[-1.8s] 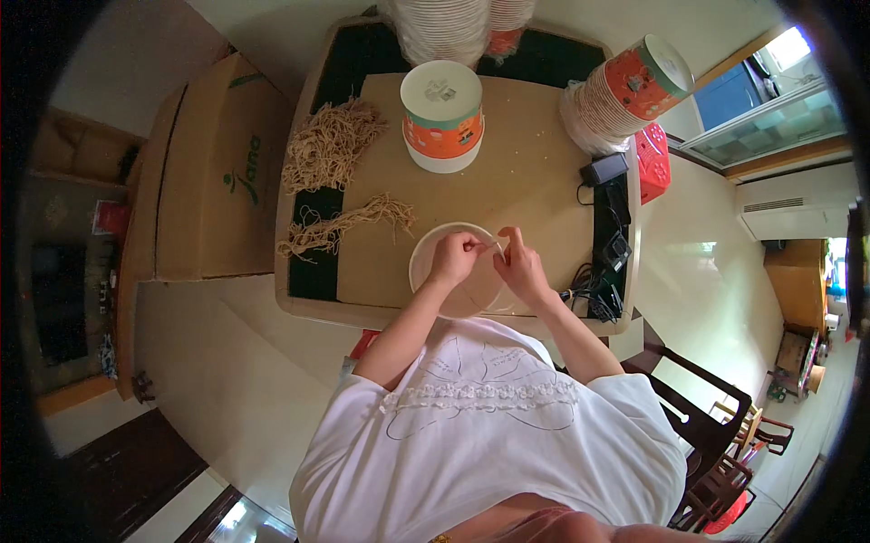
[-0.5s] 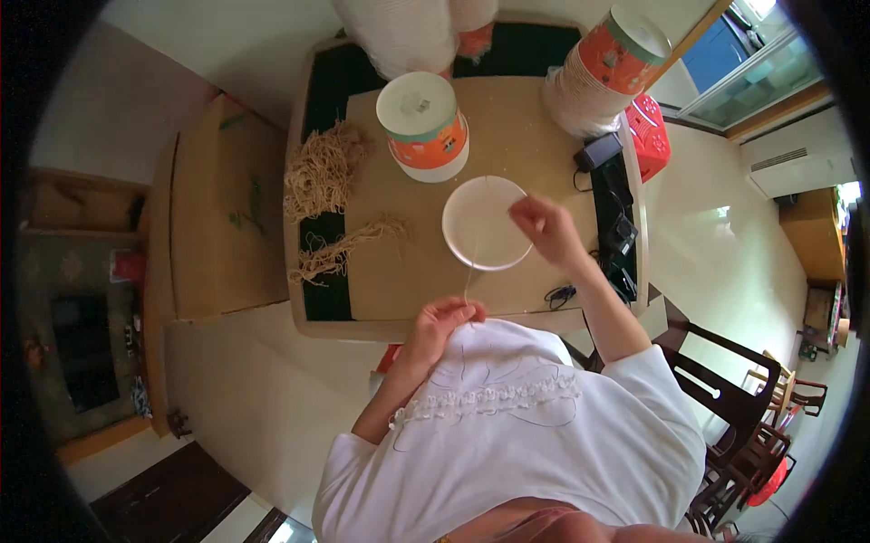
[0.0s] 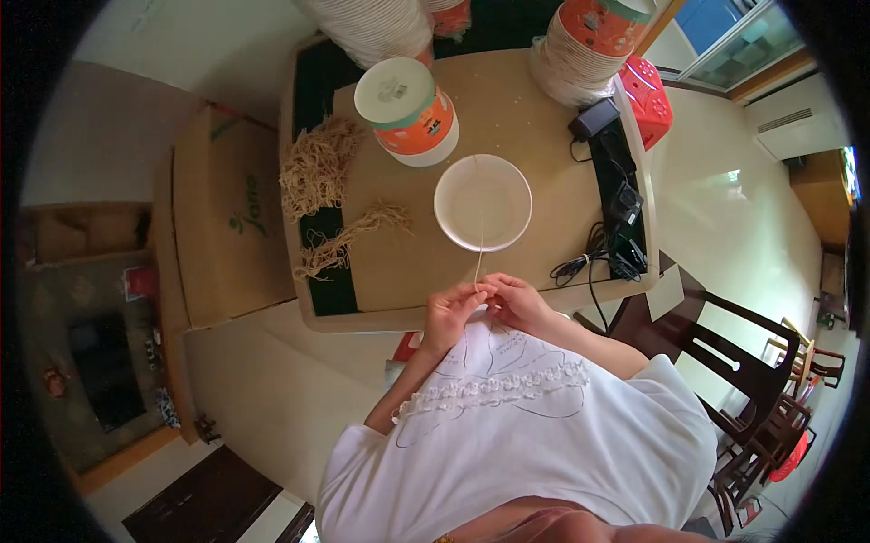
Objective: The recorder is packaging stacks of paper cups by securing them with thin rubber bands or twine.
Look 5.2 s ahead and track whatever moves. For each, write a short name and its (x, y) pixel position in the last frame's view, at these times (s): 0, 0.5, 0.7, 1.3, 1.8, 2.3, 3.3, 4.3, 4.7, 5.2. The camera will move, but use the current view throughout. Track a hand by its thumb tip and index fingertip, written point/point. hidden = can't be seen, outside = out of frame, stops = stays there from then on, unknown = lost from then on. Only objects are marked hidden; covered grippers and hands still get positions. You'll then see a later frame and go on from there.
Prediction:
orange and white paper cup: (483, 204) (483, 204) (478, 201) (463, 229) (455, 238) (454, 240) (468, 244) (475, 248) stops
piece of tan twine: (481, 248) (482, 224) (485, 221) (441, 236) (440, 253) (442, 257) (495, 243) (506, 251) (515, 250) (518, 252)
left hand: (480, 296)/(487, 288) (475, 250)/(483, 237) (491, 253)/(496, 247) (472, 256)/(473, 235) (473, 264)/(487, 246) (489, 256)/(489, 251) (495, 240)/(494, 239) (514, 253)/(510, 254) stops
right hand: (488, 279)/(479, 282) (500, 265)/(493, 271) (504, 265)/(498, 269) (478, 259)/(478, 259) (483, 260)/(486, 258) (498, 261)/(496, 257) (506, 247)/(508, 240) (514, 247)/(514, 242) (523, 252)/(522, 246) (524, 259)/(522, 252)

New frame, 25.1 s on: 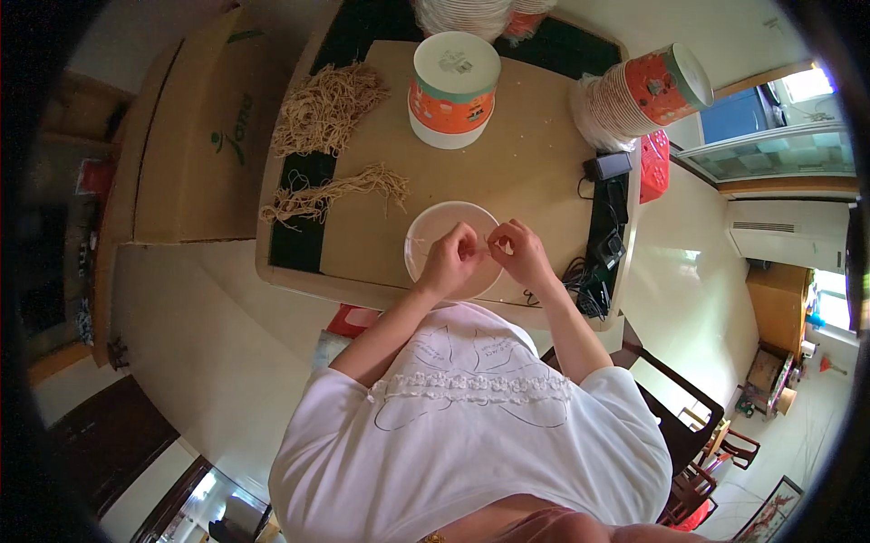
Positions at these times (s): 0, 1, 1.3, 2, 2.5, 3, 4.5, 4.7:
left hand: (482, 249)/(476, 249) (495, 254)/(492, 254) (488, 254)/(493, 257) (488, 255)/(492, 255) (486, 253)/(489, 253) (488, 254)/(490, 257) (461, 250)/(463, 239) (473, 259)/(483, 235)
right hand: (492, 248)/(493, 243) (503, 256)/(505, 250) (506, 259)/(508, 255) (502, 259)/(504, 254) stops

